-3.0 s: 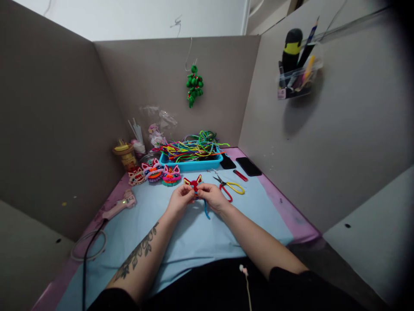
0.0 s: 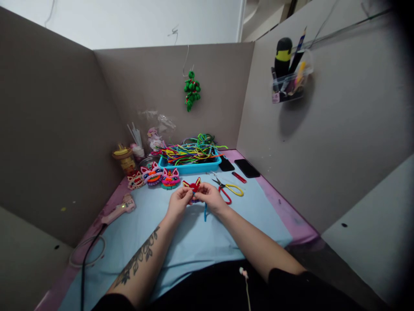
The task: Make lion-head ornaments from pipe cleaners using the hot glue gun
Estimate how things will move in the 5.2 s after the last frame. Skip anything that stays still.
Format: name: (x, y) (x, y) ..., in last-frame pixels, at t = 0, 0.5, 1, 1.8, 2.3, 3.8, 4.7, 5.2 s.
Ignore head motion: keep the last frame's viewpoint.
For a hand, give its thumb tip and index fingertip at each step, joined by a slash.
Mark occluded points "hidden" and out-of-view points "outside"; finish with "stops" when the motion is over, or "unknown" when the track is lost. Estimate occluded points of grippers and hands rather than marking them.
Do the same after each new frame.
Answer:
blue pipe cleaner: (206, 210) (203, 210) (206, 208) (196, 195) stops
left hand: (194, 191)/(193, 192) (195, 192)/(194, 191) (192, 190)/(192, 190) (195, 196)/(196, 196) (197, 199)/(195, 199) (194, 193)/(195, 191) stops

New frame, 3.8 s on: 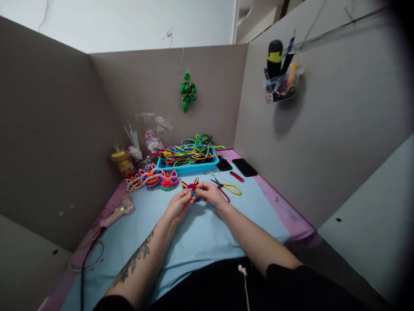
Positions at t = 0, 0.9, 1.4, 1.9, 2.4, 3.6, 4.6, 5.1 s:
blue pipe cleaner: (193, 194) (194, 194) (194, 193) (202, 207) (200, 208) (203, 205) (193, 194) (193, 194)

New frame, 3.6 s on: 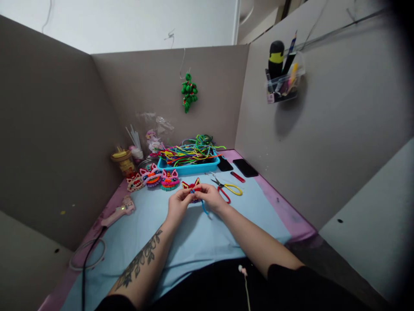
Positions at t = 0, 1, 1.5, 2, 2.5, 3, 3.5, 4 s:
blue pipe cleaner: (204, 205) (193, 194) stops

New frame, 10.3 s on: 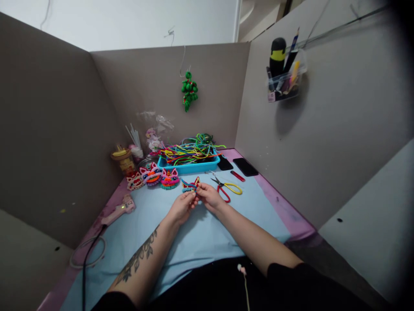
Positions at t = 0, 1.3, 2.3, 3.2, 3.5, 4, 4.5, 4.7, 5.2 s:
blue pipe cleaner: (190, 186) (189, 189) (193, 190) (194, 191) (195, 192) (198, 186) (199, 184) (198, 182) (201, 183)
left hand: (197, 193)/(197, 196) (196, 194)/(196, 194) (190, 190)/(191, 187) (195, 192)/(195, 196) (196, 192)/(197, 198) (196, 194)/(195, 192) (198, 196)/(195, 195) (197, 195)/(195, 194) (200, 198)/(198, 198)
right hand: (196, 188)/(197, 191) (195, 188)/(196, 192) (192, 192)/(193, 192) (196, 190)/(194, 189) (196, 192)/(195, 191) (199, 186)/(197, 180) (198, 185)/(197, 182) (202, 182)/(200, 184) (198, 187)/(200, 188)

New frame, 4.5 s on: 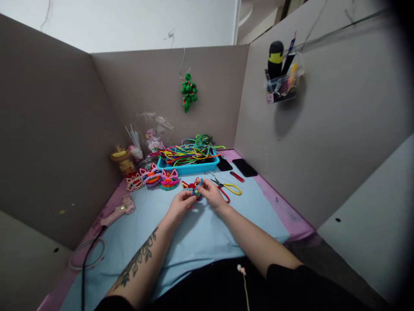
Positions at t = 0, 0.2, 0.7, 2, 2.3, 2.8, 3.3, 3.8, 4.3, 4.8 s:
right hand: (198, 186)/(197, 183) (202, 183)/(199, 185) (197, 187)/(200, 189) (200, 190)/(202, 186) (199, 188)/(203, 185) (201, 185)/(198, 184) (198, 188)/(198, 189) (199, 190)/(198, 191) (197, 191)/(199, 195) (200, 189)/(199, 188)

